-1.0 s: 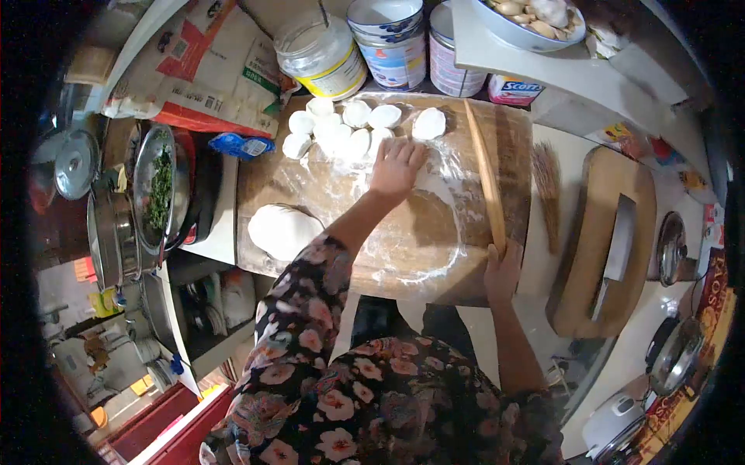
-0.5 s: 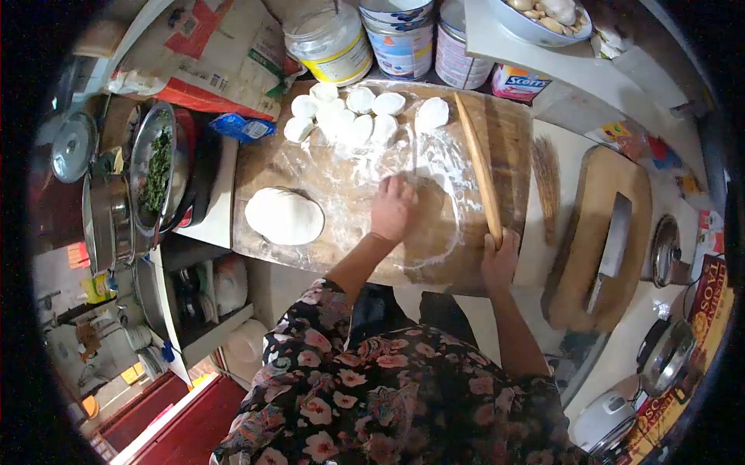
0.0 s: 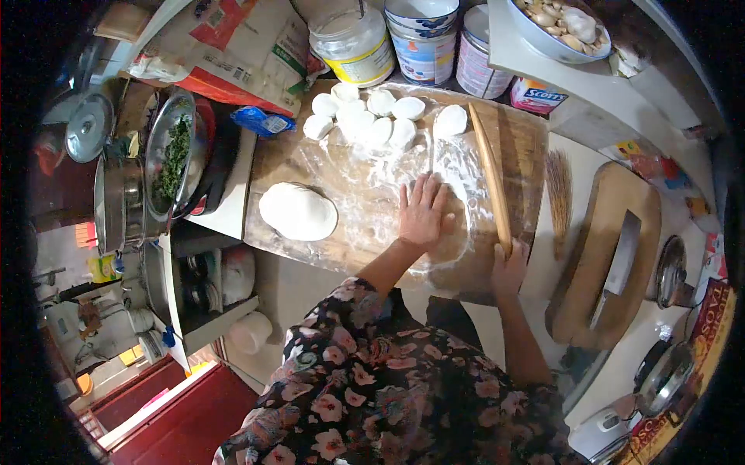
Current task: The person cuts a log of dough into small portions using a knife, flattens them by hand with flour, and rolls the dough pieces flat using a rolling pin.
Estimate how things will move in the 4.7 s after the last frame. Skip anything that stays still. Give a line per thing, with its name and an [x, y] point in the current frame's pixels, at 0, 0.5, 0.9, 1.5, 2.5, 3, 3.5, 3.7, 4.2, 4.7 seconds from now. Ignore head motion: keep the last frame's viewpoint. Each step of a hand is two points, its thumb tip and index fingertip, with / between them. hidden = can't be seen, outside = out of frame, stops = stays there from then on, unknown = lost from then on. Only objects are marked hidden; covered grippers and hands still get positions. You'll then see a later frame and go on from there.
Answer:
wooden rolling pin: [492, 180] [493, 180] [491, 182] [441, 226] [436, 199] [431, 197] [422, 196] [427, 243] stops
small round piece of white dough: hidden hidden [411, 231] [438, 229] [436, 221] [431, 219] [426, 219] stops
left hand: [452, 217]/[445, 185] [442, 223]/[437, 188] [412, 244]/[409, 211] [389, 212]/[376, 185] [390, 177]/[366, 152] [384, 178]/[360, 154] [377, 188]/[354, 164] [387, 255]/[369, 224] [381, 249]/[362, 219] [389, 270]/[372, 236]
right hand: [498, 245]/[510, 240] [500, 246]/[513, 240] [499, 246]/[512, 239] [487, 233]/[491, 208] [486, 189]/[493, 164] [483, 195]/[491, 165] [469, 189]/[481, 159] [472, 257]/[488, 224] [474, 250]/[484, 219] [474, 249]/[486, 211]

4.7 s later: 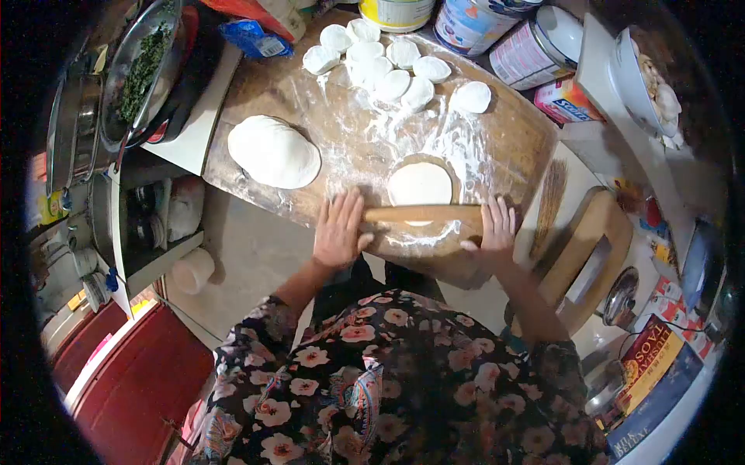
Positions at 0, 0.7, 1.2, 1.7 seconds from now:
wooden rolling pin: [419, 213] [422, 214] [423, 194] [448, 179]
small round piece of white dough: [420, 191] [422, 215] [430, 187] [426, 193]
left hand: [370, 236]/[359, 196] [375, 230]/[360, 195] [408, 211]/[416, 186] [408, 252]/[426, 229]
right hand: [463, 233]/[485, 199] [463, 227]/[480, 192] [468, 229]/[474, 211] [468, 236]/[481, 221]

